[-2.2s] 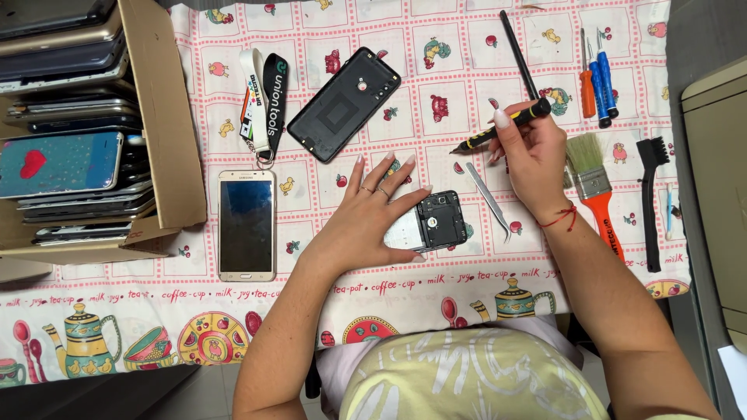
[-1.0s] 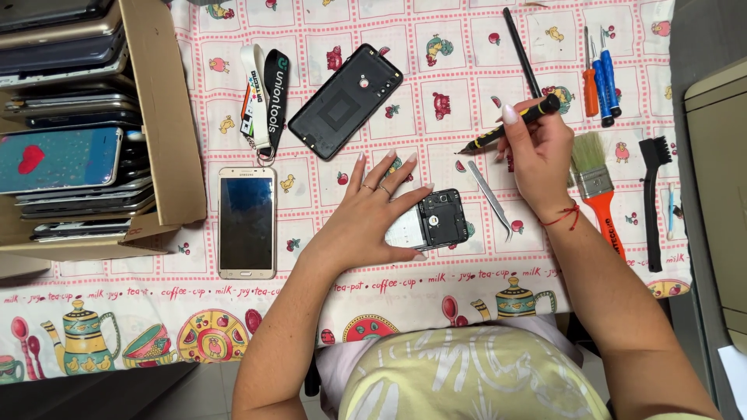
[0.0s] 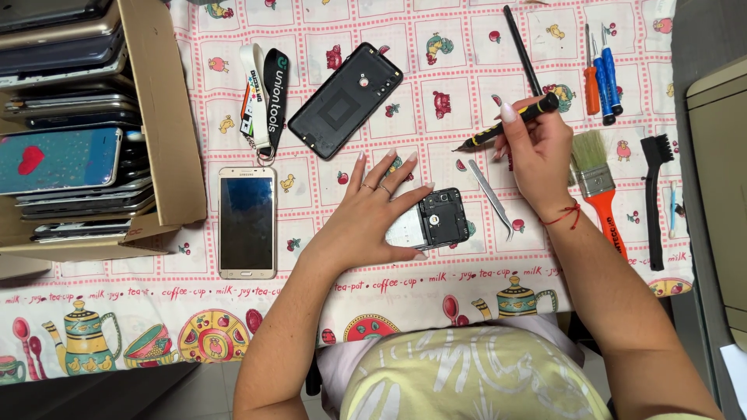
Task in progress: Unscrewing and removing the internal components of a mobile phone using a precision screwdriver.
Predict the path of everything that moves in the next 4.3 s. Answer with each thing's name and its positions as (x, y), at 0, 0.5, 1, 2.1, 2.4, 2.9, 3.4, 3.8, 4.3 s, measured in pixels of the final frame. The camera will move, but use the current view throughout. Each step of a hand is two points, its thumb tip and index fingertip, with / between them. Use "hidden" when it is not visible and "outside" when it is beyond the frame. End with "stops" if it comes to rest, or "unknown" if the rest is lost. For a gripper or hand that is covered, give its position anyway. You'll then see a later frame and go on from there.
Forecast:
black and yellow precision screwdriver: (508, 124) (506, 124) (506, 124) (508, 125) (509, 126) (509, 125) (505, 135) (500, 146) (481, 146)
right hand: (507, 109)/(504, 116) (506, 110)/(504, 116) (505, 111)/(502, 116) (508, 108)/(504, 116) (509, 108)/(505, 116) (511, 108)/(506, 116) (508, 119)/(503, 124) (505, 130)/(499, 135) (477, 138)/(478, 137)

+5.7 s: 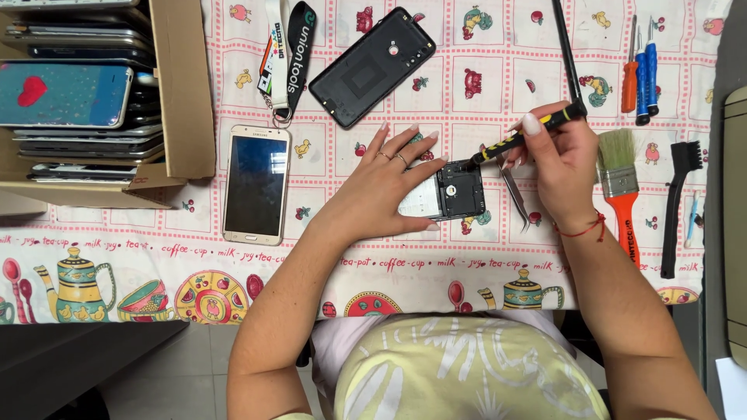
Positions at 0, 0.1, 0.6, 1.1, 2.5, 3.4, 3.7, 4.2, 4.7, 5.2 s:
black and yellow precision screwdriver: (523, 138) (518, 142) (511, 131) (505, 136) (504, 146) stops
right hand: (528, 120)/(521, 126) (521, 127)/(516, 132) (512, 121)/(511, 122) (503, 128)/(502, 127) (502, 136)/(501, 139) (500, 136)/(496, 138) stops

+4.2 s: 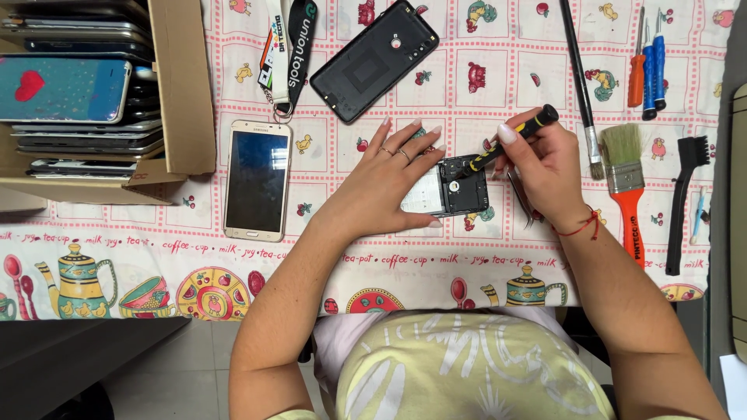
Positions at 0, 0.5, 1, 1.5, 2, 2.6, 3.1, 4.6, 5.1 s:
black and yellow precision screwdriver: (508, 142) (506, 145) (509, 146) (506, 148) (502, 152) (508, 149) (505, 153) (502, 157) (500, 156)
right hand: (500, 130)/(497, 134) (500, 134)/(498, 137) (504, 134)/(500, 138) (499, 139)/(496, 142) (495, 141)/(494, 143) (501, 137)/(497, 141) (497, 142)/(494, 146) (494, 146)/(492, 149) (491, 148)/(490, 148)

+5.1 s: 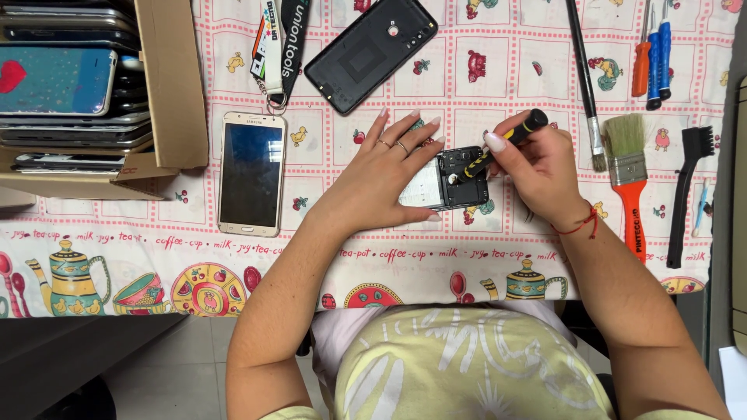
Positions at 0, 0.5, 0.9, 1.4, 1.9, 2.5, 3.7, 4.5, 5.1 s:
black and yellow precision screwdriver: (501, 148) (503, 148) (497, 151) (506, 147) (501, 149) (518, 136) (588, 103) (524, 120) (469, 154)
opened black phone with exposed battery: (424, 184) (424, 184) (424, 184) (424, 184) (424, 184) (423, 183) (416, 178) (369, 134) (353, 155)
left hand: (437, 218)/(439, 147) (437, 217)/(439, 147) (436, 218)/(439, 147) (453, 203)/(451, 139) (457, 196)/(456, 140) (452, 210)/(457, 146) (421, 133)/(416, 141) (375, 68)/(407, 99) (304, 114)/(387, 123)
right hand: (491, 139)/(490, 140) (493, 139)/(492, 141) (488, 140)/(487, 140) (498, 136)/(495, 138) (492, 140)/(491, 141) (518, 124)/(513, 126) (612, 83)/(602, 94) (524, 114)/(528, 110) (461, 160)/(468, 150)

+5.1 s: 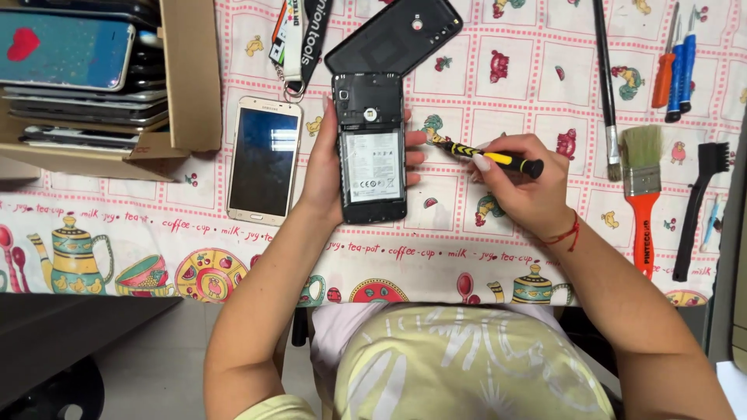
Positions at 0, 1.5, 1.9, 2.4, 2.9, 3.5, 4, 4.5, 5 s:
black and yellow precision screwdriver: (488, 155) (494, 152) (496, 151) (493, 151) (496, 150) (516, 153) (514, 162) (506, 169) (504, 168)
opened black phone with exposed battery: (371, 148) (374, 148) (376, 148) (375, 148) (377, 148) (406, 165) (423, 170) (428, 174) (428, 174)
left hand: (325, 104)/(408, 118) (336, 106)/(411, 121) (336, 106)/(411, 122) (339, 107)/(413, 115) (341, 108)/(414, 116) (387, 124)/(434, 143) (413, 175)/(429, 151) (419, 182)/(436, 155) (419, 186)/(434, 161)
right hand: (479, 160)/(488, 151) (488, 151)/(495, 147) (491, 150)/(497, 146) (485, 150)/(491, 145) (484, 152)/(491, 146) (510, 155)/(515, 148) (511, 164)/(516, 157) (500, 170)/(505, 163) (498, 169)/(506, 163)

